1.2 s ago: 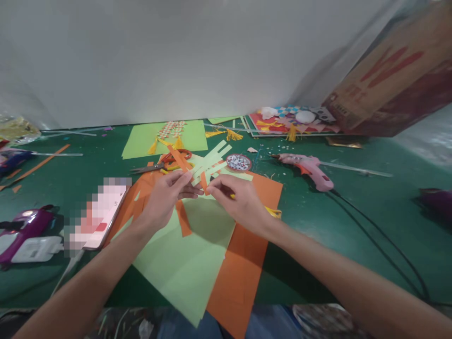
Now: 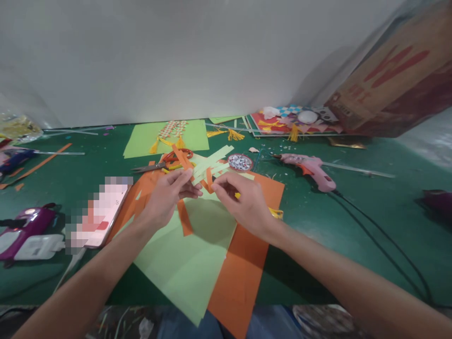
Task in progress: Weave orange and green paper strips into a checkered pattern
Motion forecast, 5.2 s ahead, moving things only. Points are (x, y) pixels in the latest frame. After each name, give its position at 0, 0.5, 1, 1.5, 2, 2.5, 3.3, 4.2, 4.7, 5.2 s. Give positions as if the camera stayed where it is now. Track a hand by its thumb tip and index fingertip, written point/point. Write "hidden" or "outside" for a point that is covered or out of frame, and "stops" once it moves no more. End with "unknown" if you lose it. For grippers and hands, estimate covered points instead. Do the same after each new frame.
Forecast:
woven green and orange paper strips: (201, 169) (202, 173) (206, 181) (206, 185) (215, 190) (217, 196) (217, 197) (216, 192) stops
left hand: (197, 168)/(195, 181) (200, 171)/(197, 185) (207, 180)/(205, 194) (208, 184)/(201, 198) (215, 197)/(208, 209) (219, 202)/(207, 214) (219, 200)/(209, 212) (218, 198)/(213, 205) (220, 203)/(210, 206) (216, 196)/(205, 201)
right hand: (214, 184)/(217, 194) (214, 184)/(217, 194) (214, 182)/(217, 192) (216, 181)/(222, 188) (212, 185)/(223, 195) (218, 176)/(230, 188) (216, 199)/(232, 201) (211, 193)/(233, 196) (209, 192)/(235, 194) (214, 195)/(223, 199)

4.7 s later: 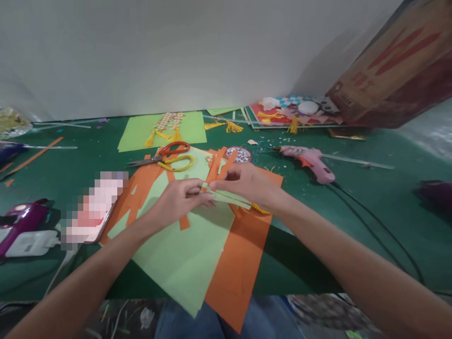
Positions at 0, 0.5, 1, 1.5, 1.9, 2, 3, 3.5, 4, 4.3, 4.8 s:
woven green and orange paper strips: (211, 186) (209, 183) (209, 185) (210, 188) (209, 188) (209, 189) (205, 186) (190, 165) (176, 159) (183, 165) (189, 170)
folded orange paper strip: (235, 210) (235, 210) (235, 210) (235, 210) (235, 210) (235, 210) (235, 210) (235, 210) (219, 191) (215, 191) (214, 192)
left hand: (216, 196)/(206, 200) (212, 189)/(200, 195) (214, 199)/(200, 195) (213, 199)/(201, 198) (209, 199)/(193, 198) (208, 199)/(194, 197) (198, 174)/(200, 190) (188, 162)/(187, 171) (173, 153)/(173, 162) (183, 158)/(179, 169) (189, 162)/(186, 173)
right hand: (205, 185)/(232, 187) (210, 188)/(219, 192) (210, 191)/(220, 196) (214, 196)/(221, 201) (211, 198)/(218, 203) (211, 199)/(218, 203) (218, 182)/(219, 189) (227, 161)/(224, 157) (229, 199)/(234, 200) (242, 201)/(232, 197) (219, 193)/(226, 189)

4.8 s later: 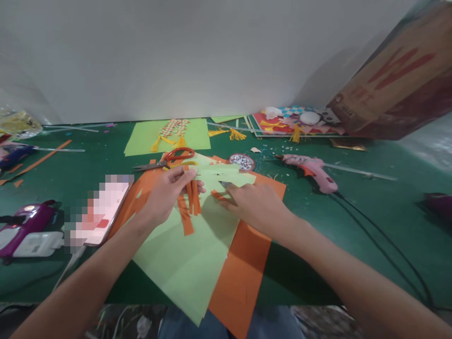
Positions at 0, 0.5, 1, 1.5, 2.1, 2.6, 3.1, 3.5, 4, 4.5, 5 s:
woven green and orange paper strips: (196, 176) (199, 177) (204, 189) (207, 201) (211, 202) (212, 204) stops
folded orange paper strip: (221, 198) (221, 200) (247, 173) (225, 195) (225, 200) (226, 204) stops
left hand: (197, 168)/(194, 179) (201, 171)/(197, 180) (207, 181)/(200, 191) (213, 197)/(198, 204) (217, 198)/(199, 207) (217, 202)/(197, 207) (217, 199)/(201, 206) (219, 202)/(204, 209) (219, 205)/(212, 209) (217, 206)/(206, 210) (217, 203)/(200, 208)
right hand: (225, 199)/(230, 195) (221, 197)/(223, 200) (237, 164)/(239, 168) (225, 190)/(222, 194) (225, 194)/(217, 191) (230, 197)/(221, 196) (230, 200)/(221, 197) (227, 198)/(221, 196) (226, 199)/(221, 196) (225, 199)/(221, 198) (224, 199)/(226, 195)

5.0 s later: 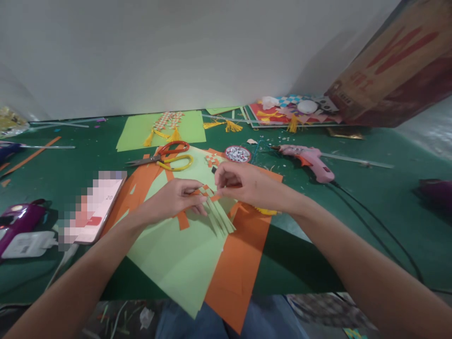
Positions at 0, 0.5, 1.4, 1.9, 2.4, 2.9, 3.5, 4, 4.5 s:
woven green and orange paper strips: (208, 198) (207, 198) (208, 197) (207, 196) (204, 191) (205, 193) (204, 188) (204, 186) (203, 183)
folded orange paper strip: (216, 197) (215, 197) (215, 197) (214, 197) (215, 189) (213, 191) (213, 182) (213, 180) (209, 178)
left hand: (211, 197)/(193, 202) (210, 196)/(199, 204) (211, 196)/(195, 202) (211, 199)/(188, 199) (208, 186)/(196, 193) (209, 191)/(192, 200) (206, 183)/(195, 194) (207, 181)/(199, 191) (205, 177)/(200, 187)
right hand: (218, 193)/(219, 188) (217, 192)/(221, 188) (215, 194)/(220, 190) (210, 196)/(217, 192) (217, 180)/(224, 193) (207, 191)/(217, 198) (215, 172)/(219, 182) (216, 165)/(211, 162) (214, 169)/(205, 164)

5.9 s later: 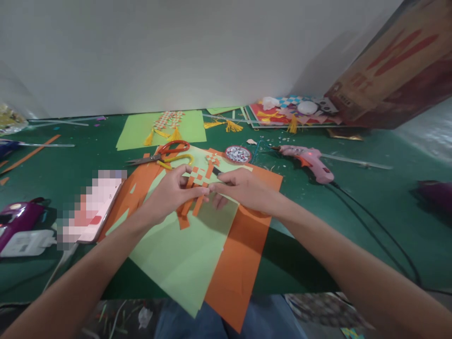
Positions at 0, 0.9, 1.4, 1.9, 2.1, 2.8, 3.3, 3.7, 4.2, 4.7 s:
woven green and orange paper strips: (202, 180) (207, 166) (203, 168) (198, 169) (200, 174) (192, 168) (191, 165) (191, 163) (191, 163) (191, 170)
folded orange paper strip: (209, 171) (205, 176) (206, 153) (204, 165) (203, 162) (217, 173) (205, 176) (207, 175) (209, 173) (204, 185)
left hand: (210, 191)/(199, 180) (192, 165)/(192, 173) (197, 164)/(209, 181) (206, 178)/(211, 176) (210, 185)/(213, 185) (200, 170)/(200, 171) (197, 167)/(197, 170) (193, 164)/(193, 169) (192, 163)/(194, 163) (204, 177)/(201, 173)
right hand: (206, 188)/(216, 201) (214, 174)/(222, 190) (221, 173)/(211, 171) (217, 178)/(202, 167) (210, 179)/(202, 181) (205, 181)/(213, 195) (200, 188)/(210, 196) (200, 188)/(215, 196) (203, 183)/(211, 192) (201, 188)/(210, 198)

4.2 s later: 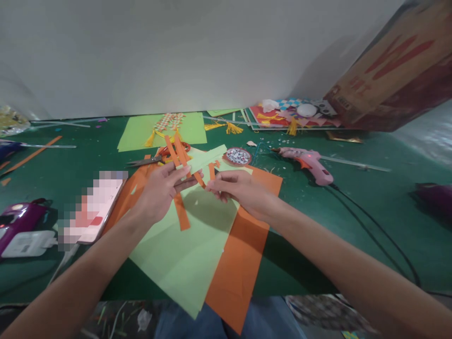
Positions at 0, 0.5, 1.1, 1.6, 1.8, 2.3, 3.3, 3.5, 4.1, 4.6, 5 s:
woven green and orange paper strips: (192, 165) (192, 172) (189, 170) (190, 170) (190, 171) (191, 171) (190, 171) (190, 171) (188, 170) (189, 170) (194, 175)
folded orange paper strip: (210, 174) (205, 187) (203, 185) (203, 187) (204, 186) (206, 185) (206, 185) (204, 186) (205, 185) (205, 185) (205, 190)
left hand: (193, 165)/(195, 165) (205, 179)/(202, 175) (200, 168)/(197, 170) (200, 169)/(196, 173) (199, 171)/(195, 177) (198, 170)/(196, 172) (194, 169)/(193, 173) (196, 168)/(192, 172) (195, 166)/(190, 172) (195, 166)/(190, 173) (200, 172)/(197, 178)
right hand: (204, 184)/(211, 193) (202, 189)/(211, 200) (202, 193)/(213, 202) (203, 194)/(213, 204) (202, 193)/(212, 204) (201, 191)/(208, 201) (203, 187)/(211, 199) (201, 188)/(211, 200) (202, 186)/(213, 199) (203, 185)/(212, 198) (202, 189)/(207, 198)

